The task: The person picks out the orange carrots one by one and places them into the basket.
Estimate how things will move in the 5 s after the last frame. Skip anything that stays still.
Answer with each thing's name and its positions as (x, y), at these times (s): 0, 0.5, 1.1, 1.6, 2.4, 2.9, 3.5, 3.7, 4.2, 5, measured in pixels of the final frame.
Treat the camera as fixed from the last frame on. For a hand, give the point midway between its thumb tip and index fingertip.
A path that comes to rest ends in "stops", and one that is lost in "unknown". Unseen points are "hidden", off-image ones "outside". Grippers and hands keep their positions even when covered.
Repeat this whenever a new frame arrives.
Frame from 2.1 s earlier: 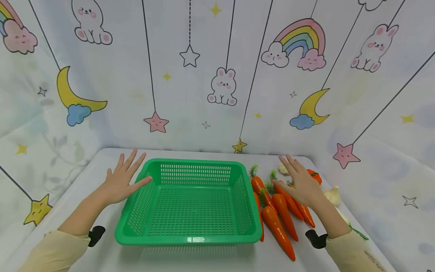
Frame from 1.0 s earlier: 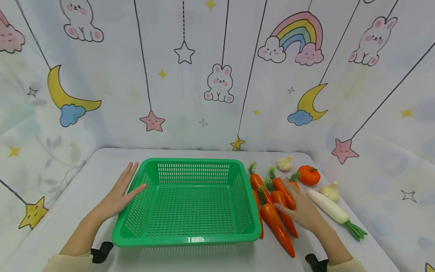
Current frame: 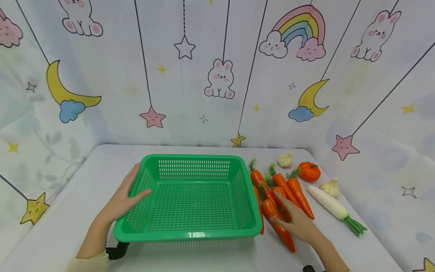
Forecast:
orange carrot: (277, 223) (277, 223) (277, 222) (279, 218) (275, 201) (260, 191) (233, 183) (220, 182) (198, 187) (172, 192)
right hand: (274, 205) (272, 216) (274, 216) (278, 212) (274, 191) (259, 180) (232, 172) (219, 170) (196, 175) (168, 183)

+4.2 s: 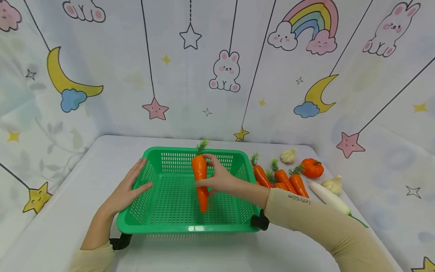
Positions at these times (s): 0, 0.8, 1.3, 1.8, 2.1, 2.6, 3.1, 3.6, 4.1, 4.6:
orange carrot: (201, 181) (174, 185) (164, 196) (159, 200) stops
right hand: (199, 169) (171, 176) (161, 187) (156, 191) (155, 192) (156, 186) (175, 182) (219, 179) (255, 181) (266, 181)

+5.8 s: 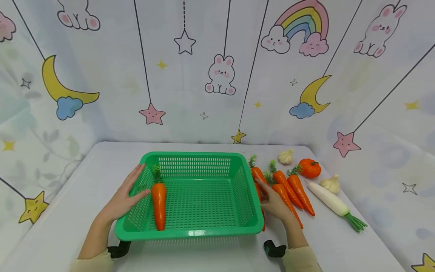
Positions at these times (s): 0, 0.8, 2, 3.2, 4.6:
orange carrot: (261, 207) (260, 203) (265, 195) (236, 177) (187, 187)
right hand: (255, 192) (254, 194) (264, 183) (235, 164) (184, 177)

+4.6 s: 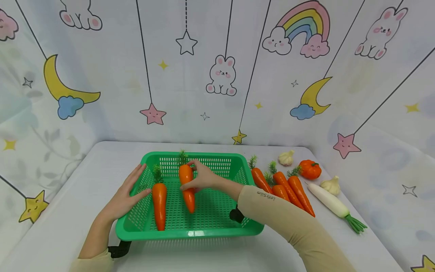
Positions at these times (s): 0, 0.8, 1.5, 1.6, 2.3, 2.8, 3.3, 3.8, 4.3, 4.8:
orange carrot: (188, 187) (176, 199) (175, 203) stops
right hand: (184, 177) (172, 190) (173, 190) (174, 187) (188, 172) (214, 168) (242, 168) (265, 173) (278, 178) (283, 186)

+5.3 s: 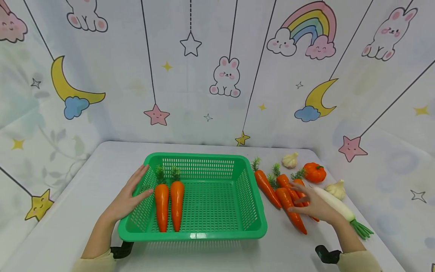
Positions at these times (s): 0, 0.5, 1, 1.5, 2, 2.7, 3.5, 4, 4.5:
orange carrot: (290, 209) (290, 209) (289, 209) (288, 209) (289, 205) (283, 196) (255, 180) (226, 178) (210, 183)
right hand: (291, 196) (290, 202) (288, 203) (286, 203) (292, 199) (287, 189) (258, 170) (227, 169) (208, 175)

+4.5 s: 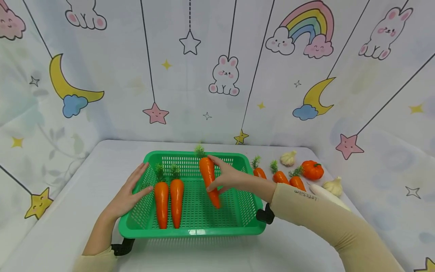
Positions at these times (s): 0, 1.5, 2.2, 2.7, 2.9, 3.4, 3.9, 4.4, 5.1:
orange carrot: (210, 180) (189, 203) stops
orange carrot: (262, 176) (262, 176) (262, 176) (262, 176) (262, 176) (262, 176) (262, 176) (262, 176) (268, 186)
right hand: (207, 173) (189, 187) (201, 180) (230, 173) (241, 170) (260, 166) (263, 168) (261, 171) (261, 176)

